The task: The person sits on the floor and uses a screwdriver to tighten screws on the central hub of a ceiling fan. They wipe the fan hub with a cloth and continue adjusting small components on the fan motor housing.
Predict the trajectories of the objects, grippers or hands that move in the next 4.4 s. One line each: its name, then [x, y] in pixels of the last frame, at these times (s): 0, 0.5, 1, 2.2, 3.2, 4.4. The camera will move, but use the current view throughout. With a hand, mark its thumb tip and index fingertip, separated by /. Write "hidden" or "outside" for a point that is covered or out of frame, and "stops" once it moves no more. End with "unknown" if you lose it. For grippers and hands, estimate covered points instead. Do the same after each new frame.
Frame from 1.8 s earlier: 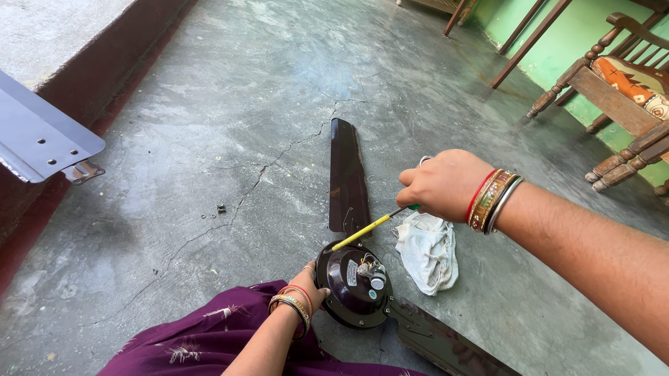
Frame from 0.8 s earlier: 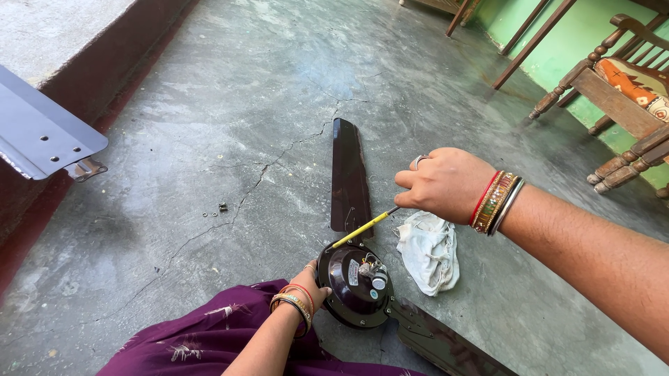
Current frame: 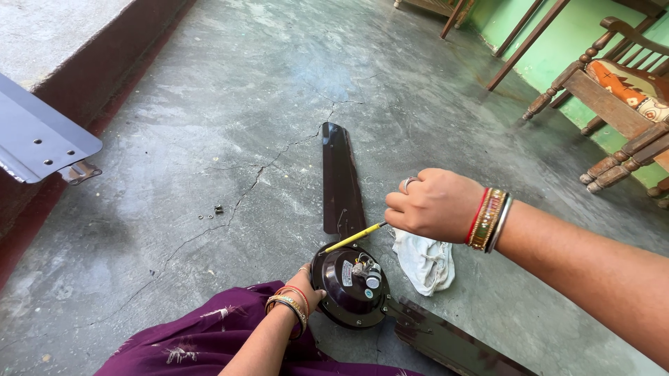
screwdriver with green handle and yellow shaft: [375, 227] [377, 226] [373, 220] [381, 218] [459, 277] [439, 295]
left hand: [322, 294]/[312, 265] [330, 289]/[310, 272] [327, 291]/[313, 265] [328, 293]/[312, 264] [328, 291]/[307, 278] outside/[317, 370]
right hand: [406, 217]/[412, 217] [409, 212]/[414, 211] [406, 204]/[410, 203] [409, 220]/[408, 207] [483, 317]/[479, 308] [459, 340]/[457, 328]

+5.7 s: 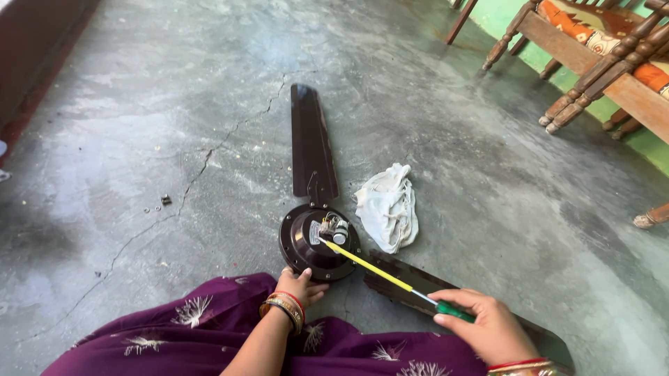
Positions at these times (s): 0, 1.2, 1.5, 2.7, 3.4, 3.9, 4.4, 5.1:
screwdriver with green handle and yellow shaft: [406, 287] [418, 298] [413, 291] [396, 275] [386, 269] [377, 273] [373, 266] [378, 273]
right hand: [435, 317]/[433, 298] [457, 318]/[447, 305] [446, 306]/[441, 295] [426, 276]/[423, 271] [412, 267]/[411, 265] [400, 277]/[403, 272] [393, 277]/[398, 265] [415, 279]/[421, 275]

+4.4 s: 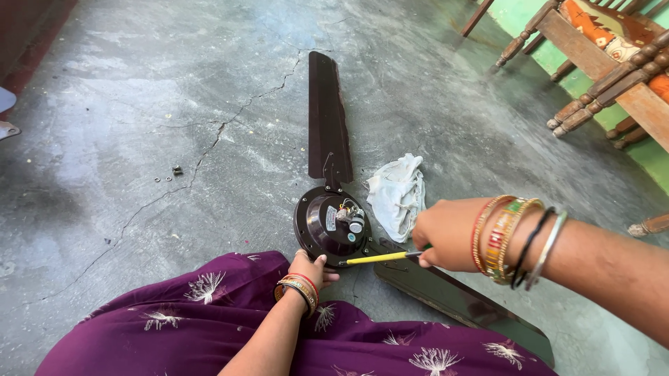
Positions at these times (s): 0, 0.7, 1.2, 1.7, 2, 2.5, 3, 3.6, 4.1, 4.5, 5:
screwdriver with green handle and yellow shaft: [401, 255] [406, 262] [407, 255] [411, 250] [413, 247] [406, 251] [410, 253] [413, 248] [418, 247] [421, 241] [434, 244]
right hand: [423, 267]/[426, 255] [445, 271]/[450, 267] [439, 265]/[444, 258] [436, 259]/[438, 250] [435, 254]/[437, 247] [420, 255]/[445, 249] [431, 261]/[450, 256] [434, 253]/[433, 239] [435, 246]/[455, 239] [447, 245]/[463, 227] [466, 251]/[471, 235]

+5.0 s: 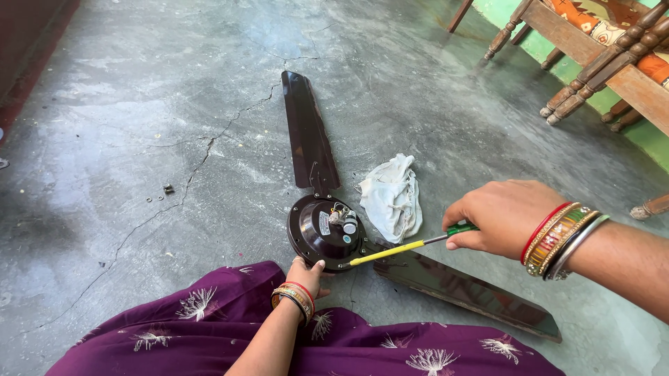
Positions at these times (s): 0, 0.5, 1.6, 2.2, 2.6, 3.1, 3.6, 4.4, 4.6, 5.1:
screwdriver with green handle and yellow shaft: [418, 244] [415, 244] [398, 243] [402, 244] [408, 241] [418, 241] [414, 239] [410, 237] [409, 236] [403, 238]
right hand: [448, 249]/[454, 233] [443, 250]/[448, 231] [422, 245]/[432, 234] [445, 239]/[440, 232] [439, 244]/[441, 223] [449, 240]/[456, 227] [448, 240]/[451, 227] [448, 239]/[444, 222] [445, 238]/[440, 222] [440, 239]/[434, 222]

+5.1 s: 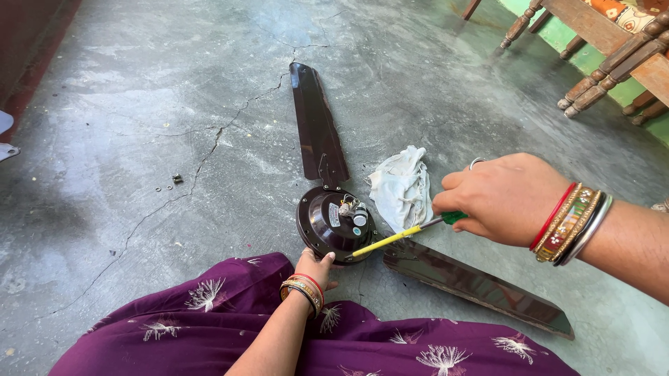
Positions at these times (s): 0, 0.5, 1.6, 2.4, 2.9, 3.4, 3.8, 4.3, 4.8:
screwdriver with green handle and yellow shaft: [415, 230] [419, 227] [416, 232] [411, 232] [410, 228] [417, 225] [419, 225] [413, 223] [407, 199]
left hand: [332, 254]/[327, 249] [333, 253]/[326, 249] [333, 254]/[326, 250] [330, 256]/[325, 252] [332, 255]/[326, 251] [331, 254]/[325, 250] [331, 252]/[325, 249] [330, 248]/[301, 245] [385, 229]/[391, 218]
right hand: [454, 231]/[448, 214] [458, 229]/[455, 212] [443, 234]/[464, 217] [439, 235]/[457, 214] [441, 202]/[442, 204] [457, 208]/[454, 209] [455, 215]/[454, 212] [438, 212]/[444, 215] [411, 227]/[413, 218]

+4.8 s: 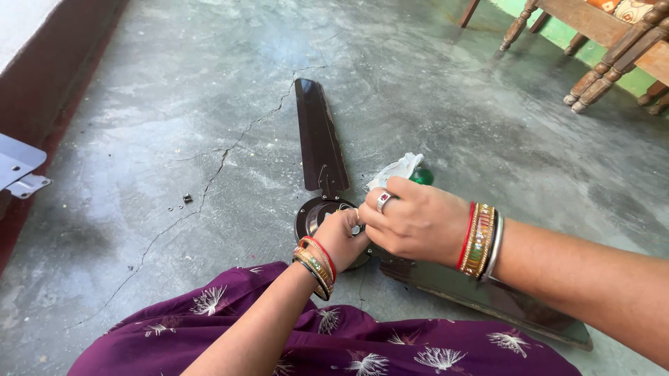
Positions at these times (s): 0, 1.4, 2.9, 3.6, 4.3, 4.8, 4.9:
screwdriver with green handle and yellow shaft: [389, 205] [374, 215] [372, 214] [367, 213] [350, 201] [228, 203] [207, 209]
left hand: [374, 235]/[380, 225] [365, 226]/[366, 217] [360, 229]/[361, 219] [360, 231]/[348, 223] [348, 218]/[341, 214] [250, 206]/[251, 202] [234, 204]/[233, 203]
right hand: [387, 230]/[389, 222] [407, 204]/[389, 184] [399, 202]/[391, 194] [381, 202]/[389, 185] [371, 199]/[379, 139] [342, 252]/[339, 245] [338, 258]/[335, 250]

